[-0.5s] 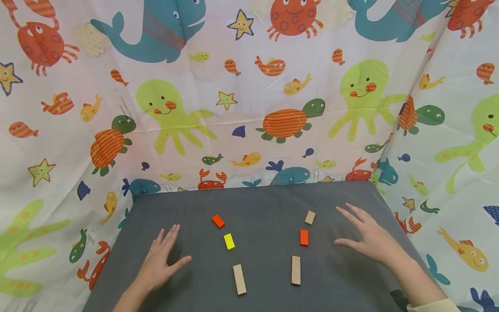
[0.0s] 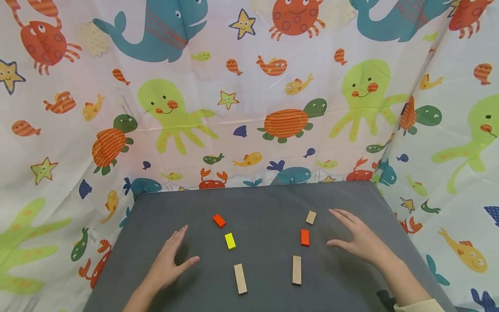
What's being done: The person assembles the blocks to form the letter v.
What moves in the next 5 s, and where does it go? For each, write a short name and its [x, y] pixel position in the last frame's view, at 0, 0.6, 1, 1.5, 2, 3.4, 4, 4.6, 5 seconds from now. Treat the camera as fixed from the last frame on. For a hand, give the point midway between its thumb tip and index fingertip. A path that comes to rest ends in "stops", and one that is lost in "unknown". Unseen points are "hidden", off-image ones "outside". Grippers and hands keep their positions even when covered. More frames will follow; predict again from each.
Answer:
long plain wooden block: [241, 279] [241, 279] [241, 279] [241, 279] [241, 279] [243, 273] [252, 263] [258, 263] [258, 263]
left hand: [196, 240] [205, 244] [213, 252] [225, 256] [236, 263] [247, 271] [256, 261] [261, 261] [261, 262]
right hand: [328, 226] [320, 231] [315, 236] [308, 243] [301, 248] [295, 262] [295, 266] [297, 270] [292, 264]

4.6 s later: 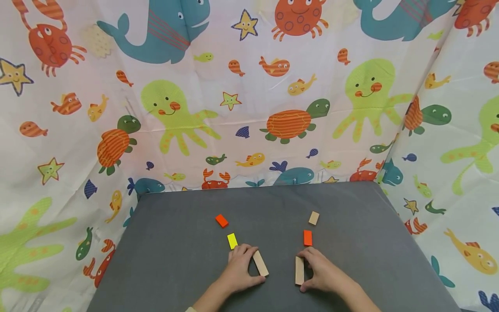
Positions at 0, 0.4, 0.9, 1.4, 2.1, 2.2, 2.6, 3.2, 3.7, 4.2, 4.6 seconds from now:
long plain wooden block: [299, 270] [295, 264] [281, 259] stops
right hand: [299, 271] [295, 264] [281, 259] [278, 260] [281, 248] [283, 245] [294, 234] [306, 232] [307, 236] stops

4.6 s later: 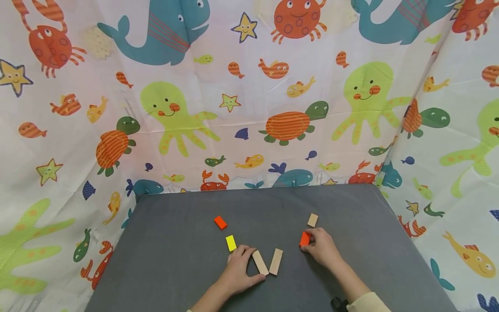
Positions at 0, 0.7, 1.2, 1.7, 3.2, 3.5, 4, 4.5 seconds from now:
small red block: [305, 239] [299, 238] [295, 238] [292, 238] [283, 240] stops
right hand: [305, 239] [299, 237] [295, 238] [292, 238] [283, 240] stops

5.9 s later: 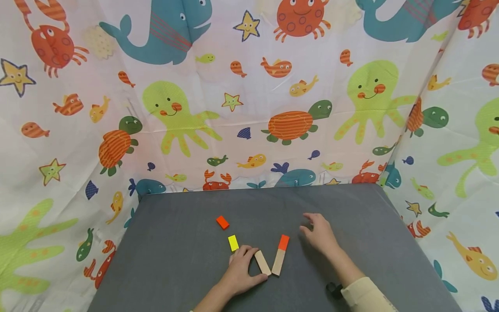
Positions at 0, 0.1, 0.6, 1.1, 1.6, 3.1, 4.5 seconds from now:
short plain wooden block: [316, 220] [316, 220] [316, 220] [315, 221] [315, 222] [297, 223] [289, 228]
right hand: [303, 220] [304, 219] [311, 220] [313, 221] [315, 221] [298, 222] [289, 226]

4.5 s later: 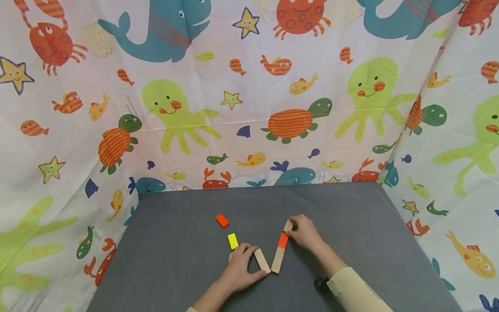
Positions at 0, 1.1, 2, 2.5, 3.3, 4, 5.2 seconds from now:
small yellow block: [233, 241] [233, 241] [233, 241] [233, 241] [234, 241] [241, 239] [252, 240]
left hand: [265, 257] [265, 258] [253, 244] [238, 238] [238, 240] [246, 238] [256, 239]

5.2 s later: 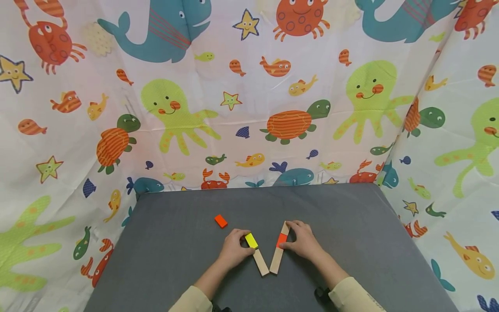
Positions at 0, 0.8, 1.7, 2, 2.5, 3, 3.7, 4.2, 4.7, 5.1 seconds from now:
small red block: [221, 221] [221, 221] [221, 221] [221, 221] [221, 221] [221, 221] [228, 223] [235, 224] [241, 227] [244, 229]
left hand: [255, 240] [254, 239] [243, 229] [234, 221] [227, 218] [224, 219] [231, 222] [239, 223] [244, 225] [247, 227]

